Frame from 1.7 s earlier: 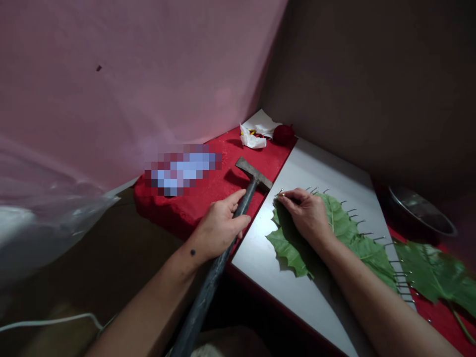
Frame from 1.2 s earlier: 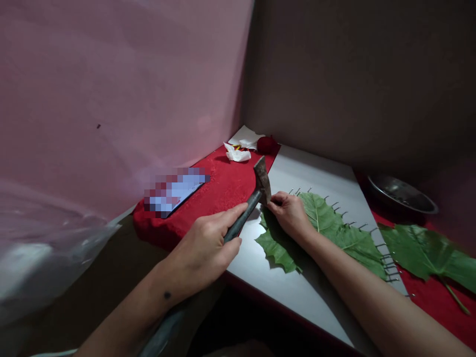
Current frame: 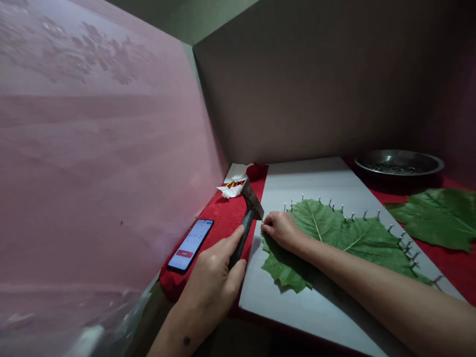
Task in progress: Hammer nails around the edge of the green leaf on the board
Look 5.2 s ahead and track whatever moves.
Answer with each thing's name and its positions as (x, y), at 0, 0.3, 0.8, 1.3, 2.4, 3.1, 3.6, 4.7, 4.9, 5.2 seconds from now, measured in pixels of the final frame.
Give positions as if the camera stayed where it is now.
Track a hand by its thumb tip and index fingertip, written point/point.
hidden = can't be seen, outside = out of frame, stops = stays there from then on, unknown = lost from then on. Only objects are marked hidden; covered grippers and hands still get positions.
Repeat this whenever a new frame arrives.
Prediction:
hammer with dark handle: (239, 247) (241, 250) (237, 249) (234, 252) (244, 243) (239, 237) (240, 244) (229, 243) (246, 247) (235, 244)
left hand: (238, 256)/(244, 224) (240, 259)/(247, 229) (241, 256)/(244, 223) (238, 258)/(239, 226) (246, 252)/(248, 223) (243, 246)/(245, 218) (245, 254)/(247, 221) (237, 248)/(237, 216) (242, 256)/(246, 228) (240, 253)/(241, 217)

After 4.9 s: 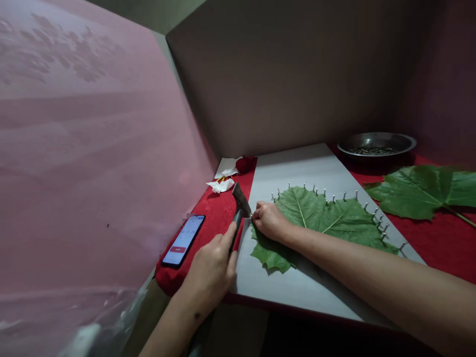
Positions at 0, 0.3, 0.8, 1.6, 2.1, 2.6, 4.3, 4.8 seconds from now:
hammer with dark handle: (234, 238) (219, 236) (229, 240) (230, 244) (219, 261) (218, 271) (219, 253) (218, 257)
left hand: (230, 247)/(233, 221) (224, 244)/(223, 210) (229, 248)/(233, 219) (229, 253)/(232, 225) (222, 269)/(221, 240) (223, 282)/(224, 248) (226, 255)/(220, 235) (225, 256)/(221, 234)
right hand: (257, 219)/(252, 225) (257, 218)/(255, 226) (257, 220)/(256, 226) (257, 221)/(253, 224) (260, 213)/(251, 214) (259, 208)/(251, 214) unknown

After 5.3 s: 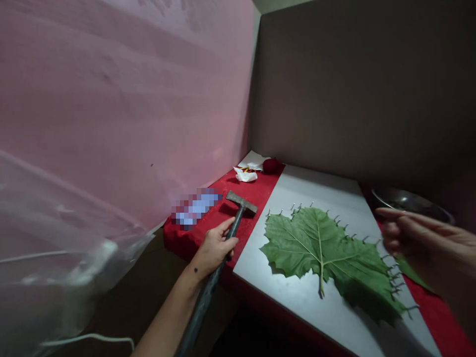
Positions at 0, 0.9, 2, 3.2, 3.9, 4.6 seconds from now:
small metal nail: hidden (284, 227) (271, 217) (269, 216) stops

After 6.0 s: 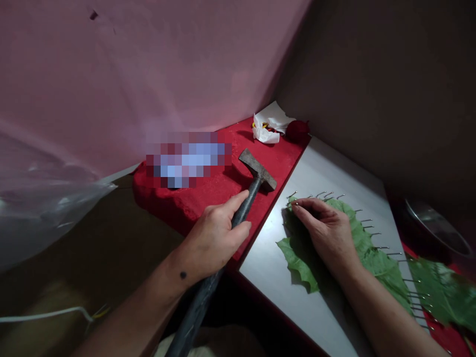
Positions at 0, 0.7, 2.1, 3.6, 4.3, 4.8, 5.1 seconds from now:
hammer with dark handle: (240, 215) (240, 215) (293, 236) (316, 236) (297, 242) (296, 240) (293, 236)
left hand: (245, 221)/(252, 204) (245, 221)/(251, 193) (292, 252)/(316, 201) (317, 257)/(340, 203) (292, 258)/(320, 208) (295, 253)/(313, 207) (293, 251)/(309, 206)
right hand: (295, 206)/(292, 206) (293, 207)/(290, 207) (294, 207)/(286, 207) (291, 208)/(283, 207) stops

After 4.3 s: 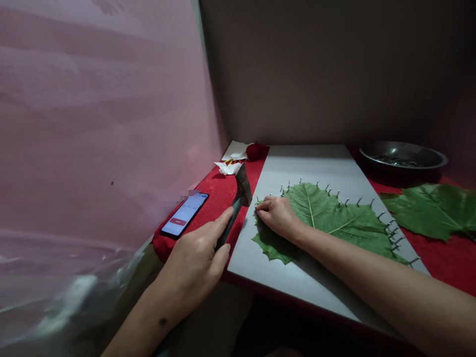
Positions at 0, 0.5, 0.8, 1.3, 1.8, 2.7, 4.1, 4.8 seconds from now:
hammer with dark handle: (226, 231) (232, 230) (232, 229) (235, 229) (236, 230) (241, 228) (238, 225) (236, 224)
left hand: (226, 241)/(235, 206) (232, 238)/(239, 207) (233, 237)/(240, 207) (235, 237)/(242, 208) (234, 238)/(242, 209) (239, 235)/(244, 207) stops

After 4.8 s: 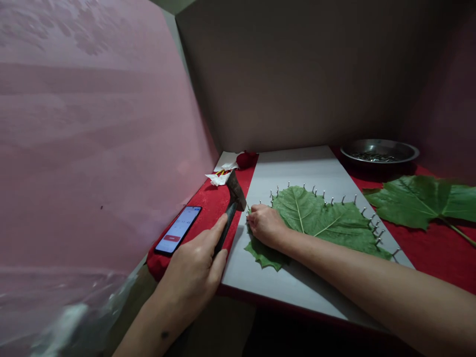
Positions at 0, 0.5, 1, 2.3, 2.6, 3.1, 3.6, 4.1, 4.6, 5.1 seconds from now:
hammer with dark handle: (223, 236) (223, 228) (230, 235) (214, 257) (218, 276) (227, 278) (197, 266) (201, 259) stops
left hand: (225, 245)/(227, 214) (226, 242)/(227, 209) (227, 248)/(230, 215) (215, 268)/(219, 232) (216, 291)/(223, 248) (222, 298)/(231, 254) (204, 276)/(201, 244) (205, 266)/(202, 240) (206, 266)/(203, 239) (205, 267)/(200, 241)
right hand: (251, 220)/(251, 226) (251, 220)/(251, 225) (251, 220)/(251, 226) (254, 220)/(251, 225) (259, 216)/(249, 214) (265, 210)/(255, 213) (297, 234)/(289, 235) (304, 236)/(297, 232) (301, 235)/(287, 220) (301, 240)/(289, 224)

